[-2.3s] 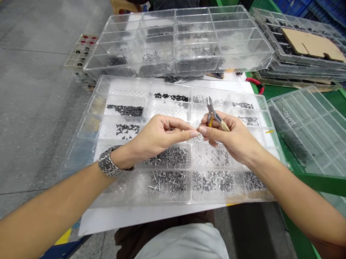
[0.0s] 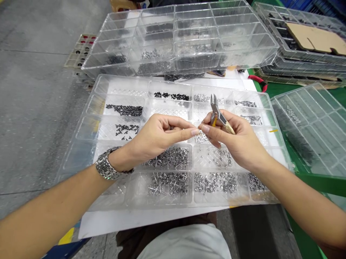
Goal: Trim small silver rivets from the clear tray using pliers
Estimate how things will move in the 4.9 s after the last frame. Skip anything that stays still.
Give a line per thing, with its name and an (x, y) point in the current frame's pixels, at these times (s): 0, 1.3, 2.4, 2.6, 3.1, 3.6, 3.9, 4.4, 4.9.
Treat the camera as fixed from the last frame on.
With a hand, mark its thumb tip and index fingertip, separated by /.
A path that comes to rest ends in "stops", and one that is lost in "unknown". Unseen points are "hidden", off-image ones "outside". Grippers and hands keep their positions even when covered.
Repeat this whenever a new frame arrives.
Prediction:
yellow-handled cutting pliers: (218, 116) (221, 120) (219, 120) (219, 121) (218, 121) (218, 120) (215, 121) (221, 112) (194, 106)
small silver rivet: (200, 129) (200, 131) (200, 130) (200, 130) (200, 131) (200, 131) (199, 131) (202, 118) (185, 109)
left hand: (201, 134)/(200, 135) (202, 139)/(199, 138) (201, 137)/(198, 138) (200, 134)/(199, 135) (201, 138)/(198, 139) (201, 137)/(198, 138) (201, 138)/(198, 137) (203, 149)/(200, 149) (203, 152)/(200, 150)
right hand: (202, 130)/(205, 125) (201, 133)/(206, 130) (200, 133)/(205, 131) (202, 131)/(205, 132) (202, 131)/(205, 132) (202, 130)/(205, 128) (201, 131)/(202, 129) (204, 120)/(208, 117) (184, 111)/(187, 108)

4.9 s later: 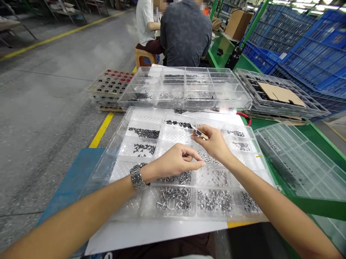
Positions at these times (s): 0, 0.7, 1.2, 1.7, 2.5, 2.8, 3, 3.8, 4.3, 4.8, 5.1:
yellow-handled cutting pliers: (199, 133) (211, 141) (213, 139) (214, 140) (217, 140) (216, 141) stops
left hand: (207, 168)/(203, 168) (200, 146)/(196, 148) (200, 145)/(196, 148) (200, 147)/(197, 147) (199, 146)/(196, 147) (198, 145)/(195, 148) (199, 146)/(195, 149) (201, 148)/(197, 150) (201, 148)/(197, 150) (202, 149)/(199, 151) (203, 150)/(199, 152)
right hand: (191, 137)/(193, 134) (198, 149)/(203, 145) (200, 147)/(204, 143) (201, 148)/(206, 143) (204, 145)/(207, 141) (203, 147)/(207, 142) (201, 149)/(205, 145) (201, 151)/(204, 144) (201, 148)/(202, 146) stops

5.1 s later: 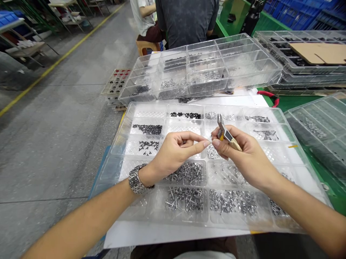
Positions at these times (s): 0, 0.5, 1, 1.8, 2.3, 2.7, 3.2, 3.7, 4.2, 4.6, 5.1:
yellow-handled cutting pliers: (226, 133) (226, 133) (208, 146) (245, 116) (240, 116) (241, 125) (220, 140) (229, 133) (230, 134) (230, 136) (231, 138)
few small silver rivets: hidden hidden hidden hidden hidden (198, 143) (201, 146) (206, 138) stops
left hand: (212, 145)/(208, 146) (207, 138)/(204, 141) (186, 120)/(185, 125) (223, 179)/(227, 177) (223, 167)/(229, 166) (192, 122)/(212, 126) (188, 121)/(215, 127) (206, 136)/(216, 133) (212, 141)/(211, 139) (214, 142)/(213, 144) (212, 141)/(212, 141)
right hand: (212, 141)/(212, 138) (212, 142)/(210, 137) (198, 150)/(198, 145) (228, 120)/(232, 118) (227, 122)/(229, 121) (220, 134)/(229, 127) (203, 149)/(211, 139) (211, 141)/(218, 133) (213, 140)/(219, 134) (215, 142)/(219, 134) (215, 142)/(220, 134)

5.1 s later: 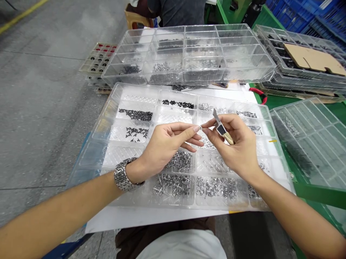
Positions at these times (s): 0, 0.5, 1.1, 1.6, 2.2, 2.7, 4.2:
left hand: (203, 130)/(203, 131) (201, 126)/(202, 131) (205, 130)/(201, 140) (206, 132)/(204, 138) (207, 136)/(204, 140) (208, 138)/(204, 137) (207, 139)/(203, 137)

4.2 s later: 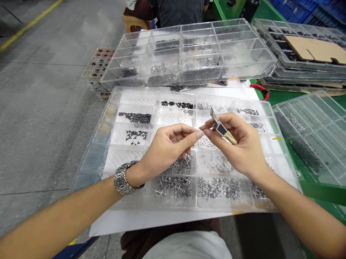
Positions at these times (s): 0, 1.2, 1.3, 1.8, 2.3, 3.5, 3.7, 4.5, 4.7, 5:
yellow-handled cutting pliers: (221, 127) (225, 124) (223, 125) (220, 129) (241, 107) (248, 172) stops
few small silver rivets: (202, 131) (182, 143) (200, 130) (201, 131) (202, 135) (220, 168) (221, 172) (196, 149) stops
left hand: (206, 140)/(202, 137) (194, 131)/(201, 136) (199, 130)/(202, 137) (204, 134)/(201, 137) (206, 138)/(200, 140) (204, 176)/(222, 182) (205, 182)/(224, 190) (190, 137)/(205, 124) (192, 143)/(204, 125) (194, 144)/(208, 128)
right hand: (206, 133)/(208, 126) (208, 131)/(211, 123) (207, 132)/(210, 125) (206, 135)/(209, 127) (229, 112)/(223, 114) (225, 173)/(230, 171) (222, 174)/(231, 172) (223, 171)/(231, 168) stops

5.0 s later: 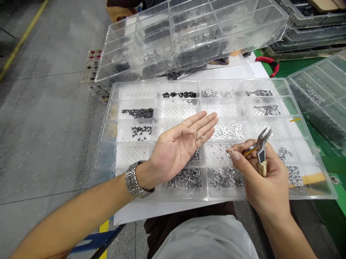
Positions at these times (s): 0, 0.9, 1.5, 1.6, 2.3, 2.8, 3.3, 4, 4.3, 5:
yellow-handled cutting pliers: (261, 151) (261, 151) (262, 151) (262, 151) (262, 149) (259, 150) (237, 149) (230, 153) stops
few small silver rivets: (201, 137) (203, 139) (201, 139) (200, 139) (198, 151) (198, 150) hidden hidden hidden hidden
small silver rivet: (229, 151) (229, 151) (230, 150) (230, 150) (230, 150) (228, 150) (220, 135) (221, 138) stops
left hand: (197, 130)/(211, 112) (196, 129)/(210, 114) (195, 120)/(215, 114) (195, 119)/(216, 117) (229, 154)/(226, 156) (231, 157)/(226, 156) (222, 137)/(219, 143) (225, 141)/(221, 144) (225, 142)/(223, 147) (225, 142)/(220, 145)
right hand: (232, 153)/(239, 150) (232, 153)/(240, 149) (233, 152)/(241, 148) (234, 153)/(242, 148) (232, 153)/(243, 147) (230, 153)/(239, 147) (231, 157)/(225, 155) (223, 156)/(218, 155) stops

